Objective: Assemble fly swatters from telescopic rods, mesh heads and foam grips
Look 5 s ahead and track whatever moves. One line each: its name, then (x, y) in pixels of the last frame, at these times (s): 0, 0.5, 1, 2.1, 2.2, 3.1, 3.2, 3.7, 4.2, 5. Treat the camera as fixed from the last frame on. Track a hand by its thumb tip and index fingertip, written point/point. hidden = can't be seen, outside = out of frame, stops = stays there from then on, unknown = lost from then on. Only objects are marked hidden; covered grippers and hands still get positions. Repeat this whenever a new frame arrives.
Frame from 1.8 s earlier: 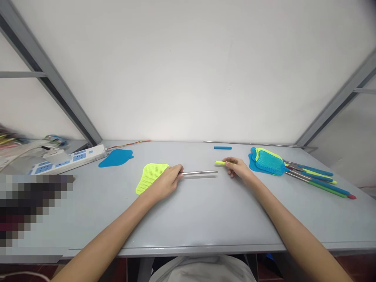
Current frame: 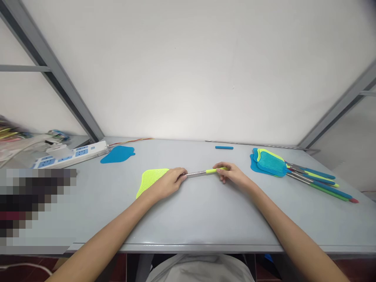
yellow mesh swatter with metal rod: (164, 179) (166, 180) (167, 185) (169, 195) (169, 195) (171, 175) (172, 173) (172, 175) (174, 174) (176, 175)
yellow foam grip: (217, 170) (215, 169) (219, 182) (214, 189) (214, 188) (209, 186) (210, 184) (213, 184) stops
left hand: (186, 175)/(189, 178) (188, 176)/(188, 180) (195, 186)/(191, 190) (201, 195)/(195, 198) (201, 194)/(195, 198) (196, 182)/(197, 181) (192, 175)/(194, 169) (169, 157)/(166, 159) stops
right hand: (218, 169)/(214, 169) (224, 159)/(223, 158) (218, 166)/(212, 170) (209, 177)/(205, 177) (209, 176)/(205, 176) (206, 188)/(202, 192) (206, 186)/(201, 189) (208, 186)/(201, 186) stops

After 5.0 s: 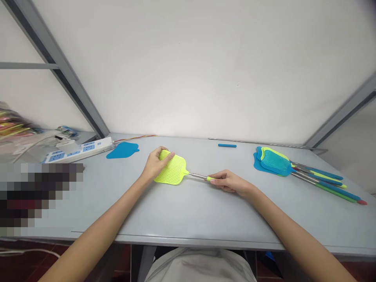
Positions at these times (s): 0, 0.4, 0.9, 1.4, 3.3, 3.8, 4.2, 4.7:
yellow mesh swatter with metal rod: (179, 171) (179, 171) (178, 170) (181, 168) (269, 163) (266, 167) stops
yellow foam grip: (218, 181) (218, 181) (218, 181) (223, 170) (307, 171) (311, 174) stops
left hand: (174, 154)/(169, 155) (174, 154)/(170, 155) (173, 153)/(169, 155) (173, 152)/(170, 155) (184, 166)/(184, 171) (185, 169)/(185, 174) stops
right hand: (212, 182)/(205, 182) (213, 181)/(206, 183) (213, 176)/(207, 180) (225, 163)/(218, 163) (294, 153)/(288, 148) (245, 148)/(242, 147) (240, 141)/(239, 141) unknown

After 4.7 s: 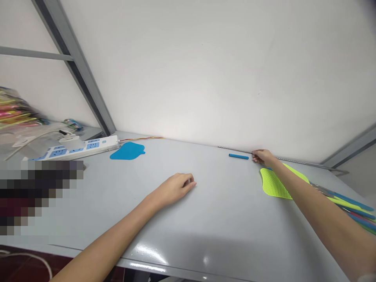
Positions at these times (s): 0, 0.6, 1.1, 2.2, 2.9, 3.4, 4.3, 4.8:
long telescopic metal rod: (281, 160) (280, 161) (280, 161) (278, 153) (275, 145) (272, 157) (273, 178) (290, 183)
left hand: (195, 183)/(194, 188) (195, 182)/(194, 187) (196, 182)/(194, 187) (195, 180)/(193, 188) (195, 182)/(193, 187) (189, 164)/(198, 166) (182, 160)/(189, 164) (187, 164)/(194, 166)

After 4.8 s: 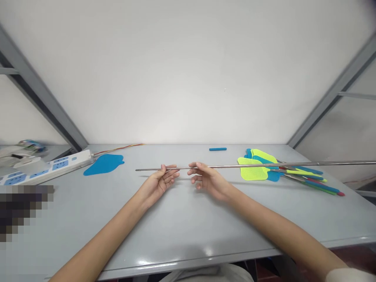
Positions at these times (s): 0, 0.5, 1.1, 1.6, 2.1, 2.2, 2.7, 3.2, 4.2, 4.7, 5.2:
long telescopic metal rod: (253, 165) (233, 174) (235, 176) (240, 177) (243, 178) (242, 177) (250, 180) (259, 177) (262, 177) (261, 176) (257, 176)
left hand: (167, 166)/(175, 167) (181, 171)/(188, 180) (301, 243)/(279, 215) (293, 237)/(285, 224) (257, 215)/(253, 211) (244, 206)/(245, 206) (167, 161)/(169, 163) (185, 180)/(185, 184) (189, 186)/(188, 190) (190, 186)/(192, 189) (191, 184)/(191, 188)
right hand: (199, 164)/(192, 167) (205, 164)/(207, 175) (207, 163)/(209, 174) (206, 165)/(207, 177) (204, 165)/(204, 176) (203, 165)/(202, 176) (205, 166)/(203, 177) (204, 170)/(201, 180) (206, 173)/(207, 186) (205, 173)/(206, 186) (204, 172)/(204, 183)

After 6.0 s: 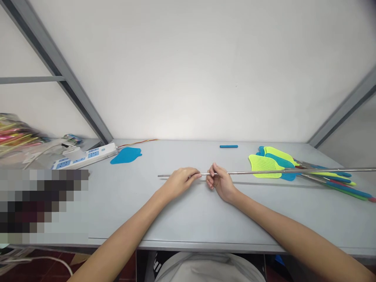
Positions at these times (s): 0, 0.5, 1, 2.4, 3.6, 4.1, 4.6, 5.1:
long telescopic metal rod: (267, 172) (268, 178) (269, 175) (273, 179) (270, 178) (271, 181) stops
left hand: (201, 174)/(202, 179) (189, 167)/(188, 173) (191, 168)/(185, 177) (201, 178)/(198, 186) (205, 178)/(201, 185) (192, 165)/(190, 172) (181, 159)/(175, 173) (185, 160)/(174, 169)
right hand: (216, 163)/(213, 175) (221, 160)/(218, 172) (220, 161)/(220, 172) (227, 167)/(228, 180) (223, 166)/(223, 178) (224, 166)/(224, 176) stops

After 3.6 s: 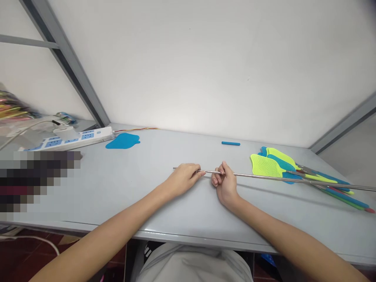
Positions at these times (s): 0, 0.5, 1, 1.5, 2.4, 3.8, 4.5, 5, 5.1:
long telescopic metal rod: (274, 179) (275, 182) (274, 180) (276, 182) (277, 183) (277, 181) (278, 173) (276, 169) (278, 168)
left hand: (205, 172)/(199, 179) (193, 157)/(190, 165) (181, 150)/(174, 165) (185, 152)/(173, 160) (190, 156)/(177, 164) (191, 154)/(177, 162) (191, 155)/(187, 171) (193, 157)/(188, 169) (193, 157)/(187, 170)
right hand: (225, 162)/(223, 174) (226, 162)/(224, 173) (226, 162)/(224, 173) (228, 163)/(226, 174) (230, 164)/(226, 173) (227, 163)/(221, 172) (231, 158)/(227, 165) (233, 156)/(230, 163) (234, 156)/(230, 163)

